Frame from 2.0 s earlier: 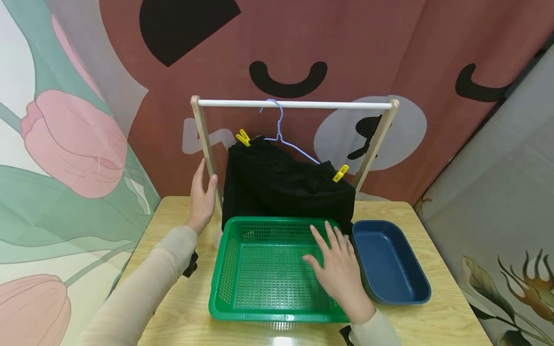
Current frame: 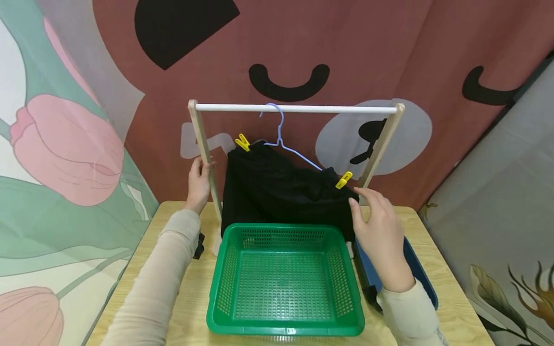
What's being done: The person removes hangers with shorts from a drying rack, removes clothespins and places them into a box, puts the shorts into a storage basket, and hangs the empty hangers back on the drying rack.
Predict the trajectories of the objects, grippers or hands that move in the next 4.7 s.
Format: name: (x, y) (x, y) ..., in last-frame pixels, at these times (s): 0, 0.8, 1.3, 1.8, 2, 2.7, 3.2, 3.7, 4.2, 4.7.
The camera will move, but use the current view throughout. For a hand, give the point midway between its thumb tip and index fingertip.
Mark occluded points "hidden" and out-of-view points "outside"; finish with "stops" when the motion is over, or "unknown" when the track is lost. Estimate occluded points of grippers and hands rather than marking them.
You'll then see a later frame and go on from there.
light blue wire hanger: (280, 144) (280, 145) (276, 146) (287, 133) (292, 129) (303, 150) (298, 191) (299, 204) stops
black shorts: (287, 195) (287, 194) (285, 196) (294, 188) (299, 186) (302, 199) (296, 229) (297, 240) stops
yellow clothespin: (344, 180) (345, 178) (348, 171) (363, 160) (374, 155) (399, 178) (382, 211) (378, 224) stops
yellow clothespin: (242, 143) (243, 143) (236, 151) (245, 140) (247, 137) (241, 157) (240, 201) (241, 214) stops
left hand: (211, 159) (211, 159) (211, 159) (212, 159) (211, 158) (209, 157) (196, 162) (196, 177) (218, 197) (234, 222)
right hand: (355, 195) (347, 188) (352, 183) (369, 173) (380, 169) (401, 191) (386, 221) (381, 233) stops

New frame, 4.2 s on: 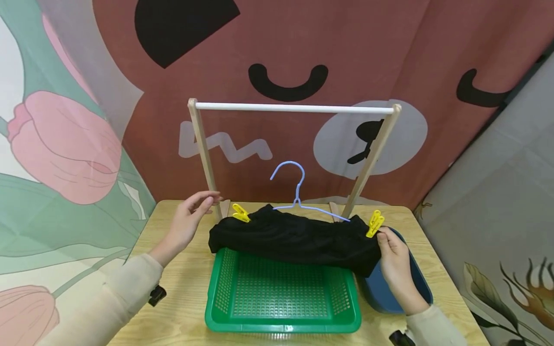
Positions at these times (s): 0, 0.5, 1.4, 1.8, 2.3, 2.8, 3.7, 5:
light blue wire hanger: (298, 205) (297, 208) (284, 213) (278, 216) (276, 215) (277, 215) (276, 213) (269, 204)
black shorts: (295, 239) (295, 240) (291, 244) (289, 245) (287, 245) (286, 245) (284, 244) (284, 237)
yellow clothespin: (375, 224) (375, 225) (361, 229) (361, 230) (353, 222) (350, 222) (350, 220) (350, 213)
yellow clothespin: (241, 213) (240, 216) (229, 222) (225, 228) (220, 228) (220, 227) (219, 224) (214, 220)
left hand: (217, 196) (233, 221) (232, 235) (226, 243) (221, 240) (220, 238) (219, 235) (216, 230)
right hand: (378, 233) (378, 234) (365, 240) (367, 245) (366, 226) (354, 219) (353, 220) (356, 215)

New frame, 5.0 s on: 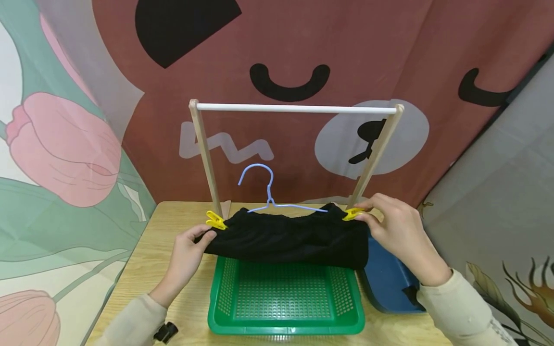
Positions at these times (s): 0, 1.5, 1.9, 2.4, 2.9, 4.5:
yellow clothespin: (353, 213) (385, 204) (386, 208) (384, 217) (382, 231) hidden
yellow clothespin: (216, 221) (215, 226) (215, 226) (216, 228) (217, 228) (221, 231)
left hand: (218, 231) (218, 236) (218, 235) (218, 236) (219, 238) (222, 241)
right hand: (360, 215) (394, 206) (391, 209) (386, 216) (385, 229) unknown

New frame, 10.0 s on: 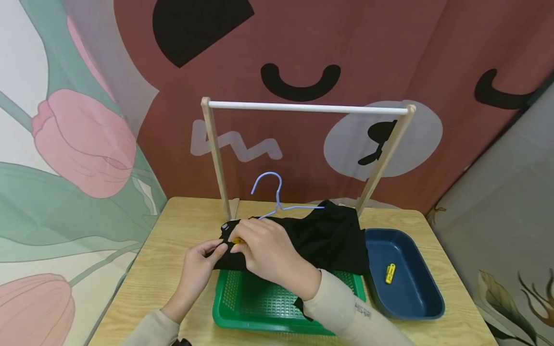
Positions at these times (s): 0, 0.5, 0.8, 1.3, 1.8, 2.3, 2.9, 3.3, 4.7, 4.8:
yellow clothespin: (237, 240) (269, 246) (284, 247) (311, 256) (341, 259) (370, 261) (391, 271) (399, 290) (390, 302) (390, 302)
right hand: (232, 245) (264, 251) (278, 253) (305, 260) (336, 263) (366, 266) (389, 274) (396, 291) (393, 278) (390, 272)

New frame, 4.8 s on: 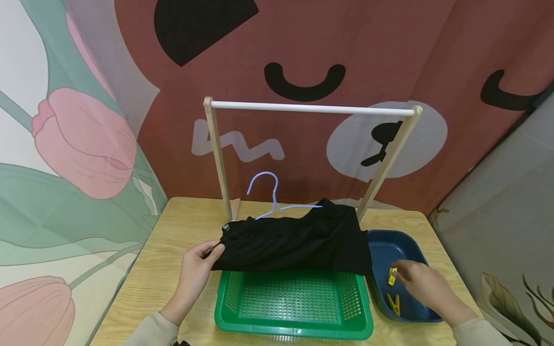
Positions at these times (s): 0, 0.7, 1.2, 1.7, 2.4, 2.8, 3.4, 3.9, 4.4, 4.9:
light blue wire hanger: (275, 209) (276, 209) (276, 209) (274, 210) (274, 203) (269, 207) (272, 207) (266, 206) (259, 200) (260, 200)
left hand: (226, 244) (226, 244) (226, 243) (223, 243) (225, 230) (234, 225) (238, 217) (234, 217) (230, 218) (230, 218)
right hand: (393, 274) (371, 228) (355, 210) (338, 209) (338, 221) (336, 222) (332, 216) (339, 219) (363, 217) (367, 227)

